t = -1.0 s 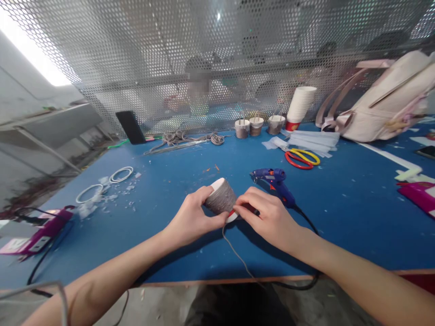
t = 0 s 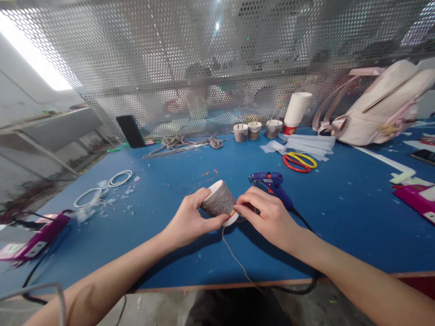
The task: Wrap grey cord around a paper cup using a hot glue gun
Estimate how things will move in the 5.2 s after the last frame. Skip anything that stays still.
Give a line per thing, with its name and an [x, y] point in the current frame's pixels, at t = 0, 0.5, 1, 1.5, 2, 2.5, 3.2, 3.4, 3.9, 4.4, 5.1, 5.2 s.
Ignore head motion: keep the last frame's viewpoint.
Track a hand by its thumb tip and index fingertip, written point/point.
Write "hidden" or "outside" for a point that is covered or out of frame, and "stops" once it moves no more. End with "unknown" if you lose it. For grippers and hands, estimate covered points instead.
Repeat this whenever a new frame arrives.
cord-wrapped paper cup: [220, 201] [221, 201] [222, 203] [223, 206] [223, 205] [223, 208] [227, 195] [225, 197] [224, 196] [223, 194] [219, 190] [219, 188]
grey cord: [232, 252] [231, 252] [232, 254] [234, 257] [233, 257] [233, 257] [234, 255] [233, 254] [233, 254] [232, 251] [225, 236] [224, 235]
left hand: [227, 214]/[221, 211] [224, 215]/[221, 210] [218, 208]/[211, 214] [221, 203]/[219, 210] [220, 203]/[218, 208] [210, 203]/[216, 211] [226, 212]/[224, 190] [226, 212]/[222, 196] [224, 210]/[218, 197] [222, 209]/[215, 199] [220, 201]/[211, 194] [220, 201]/[212, 193]
right hand: [237, 206]/[238, 212] [238, 203]/[239, 211] [238, 204]/[236, 211] [240, 203]/[240, 210] [239, 204]/[238, 210] [232, 208]/[231, 199] [234, 204]/[234, 191] [236, 199]/[233, 194] [239, 207]/[235, 212] [233, 217]/[233, 225] [278, 182]/[283, 168] [268, 192]/[271, 184]

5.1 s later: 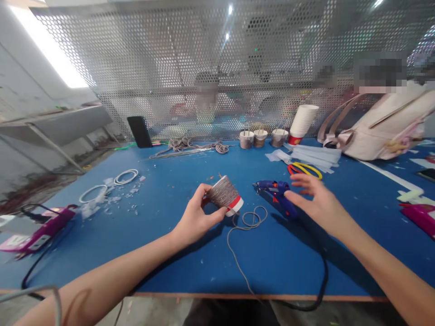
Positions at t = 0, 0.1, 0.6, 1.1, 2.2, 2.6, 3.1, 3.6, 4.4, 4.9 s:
blue hot glue gun: [278, 193] [278, 193] [275, 195] [262, 219] [264, 220] [269, 217] [274, 211] [274, 209] [273, 210] [286, 193]
right hand: [285, 191]/[289, 178] [274, 201]/[276, 192] [266, 201]/[271, 211] [256, 225]/[257, 223] [260, 226]/[262, 226] [261, 222]/[267, 228] [265, 217]/[275, 229] [267, 214]/[274, 225] [266, 216]/[275, 228] [277, 195]/[281, 216]

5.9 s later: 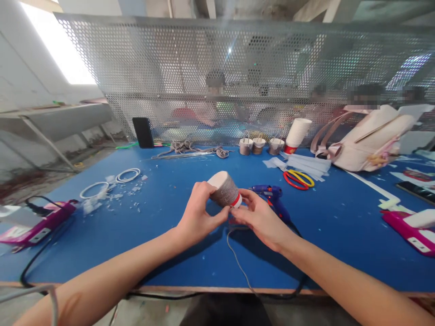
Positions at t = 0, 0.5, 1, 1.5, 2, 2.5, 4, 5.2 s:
cord-wrapped paper cup: [225, 189] [224, 192] [229, 197] [228, 197] [228, 197] [228, 198] [227, 196] [227, 199]
grey cord: [228, 242] [242, 250] [243, 255] [242, 253] [243, 253] [244, 253] [233, 253] [232, 252]
left hand: [223, 204]/[218, 199] [226, 205]/[219, 200] [229, 210]/[222, 204] [227, 210]/[220, 206] [231, 210]/[219, 206] [230, 210]/[218, 205] [231, 209]/[228, 189] [233, 211]/[229, 195]
right hand: [230, 210]/[232, 195] [237, 210]/[231, 208] [239, 208]/[236, 210] [240, 208]/[237, 210] [242, 207]/[239, 210] [242, 205]/[241, 209] [236, 205]/[238, 213] [238, 202]/[241, 210]

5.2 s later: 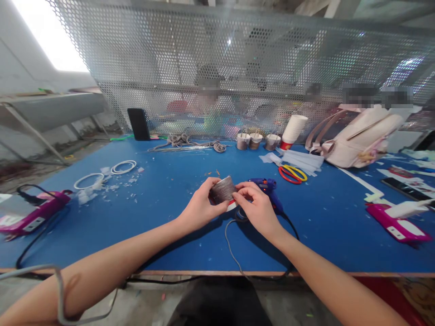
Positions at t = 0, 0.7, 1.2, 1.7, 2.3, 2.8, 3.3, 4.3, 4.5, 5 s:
cord-wrapped paper cup: [224, 191] [216, 178] [204, 171] [204, 169] [207, 174] [217, 165] [219, 166] stops
grey cord: [228, 240] [227, 227] [224, 215] [225, 212] [225, 214] [226, 213] stops
blue hot glue gun: [268, 189] [268, 189] [268, 189] [268, 189] [262, 189] [253, 167] [246, 178] [242, 184] stops
left hand: [229, 202]/[225, 187] [218, 188]/[211, 176] [209, 178]/[203, 167] [208, 176]/[201, 168] [210, 180]/[206, 171] [220, 171]/[215, 162] [220, 175]/[216, 164] stops
right hand: [234, 193]/[237, 202] [301, 174]/[294, 171] [276, 173]/[275, 182] [274, 174]/[272, 182] [260, 196]/[260, 195] [247, 175]/[249, 183] [240, 187]/[246, 193] [239, 191]/[243, 196] [240, 191]/[244, 195] [241, 190]/[247, 196]

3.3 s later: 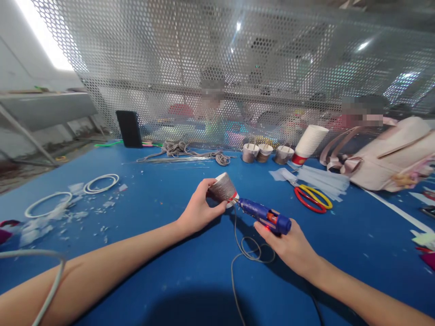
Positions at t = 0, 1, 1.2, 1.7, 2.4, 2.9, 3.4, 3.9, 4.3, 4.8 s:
blue hot glue gun: [265, 216] [259, 223] [262, 224] [264, 225] [268, 223] [267, 223] [272, 218] stops
right hand: [254, 224]/[262, 232] [253, 230]/[257, 236] [254, 230]/[260, 236] [256, 230]/[265, 239] [257, 229]/[266, 239] [256, 230]/[266, 238] [261, 225]/[276, 239] stops

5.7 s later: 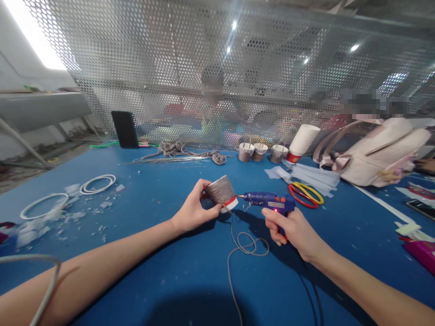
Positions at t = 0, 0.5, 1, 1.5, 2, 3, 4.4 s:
cord-wrapped paper cup: [222, 193] [218, 191] [226, 198] [222, 206] [220, 216] [221, 220] [222, 223]
grey cord: [230, 254] [230, 254] [229, 258] [238, 285] [240, 298] [243, 299] [243, 299]
blue hot glue gun: [271, 203] [265, 205] [259, 208] stops
left hand: [222, 206]/[215, 192] [219, 202]/[214, 189] [225, 213]/[219, 196] [218, 222]/[217, 208] [223, 231]/[214, 216] [221, 236]/[211, 225] [215, 236]/[206, 228]
right hand: [261, 210]/[275, 226] [259, 209]/[264, 213] [262, 217]/[263, 201] [229, 232]/[239, 226] [233, 234]/[229, 238] [235, 235]/[233, 242] [235, 234]/[236, 241]

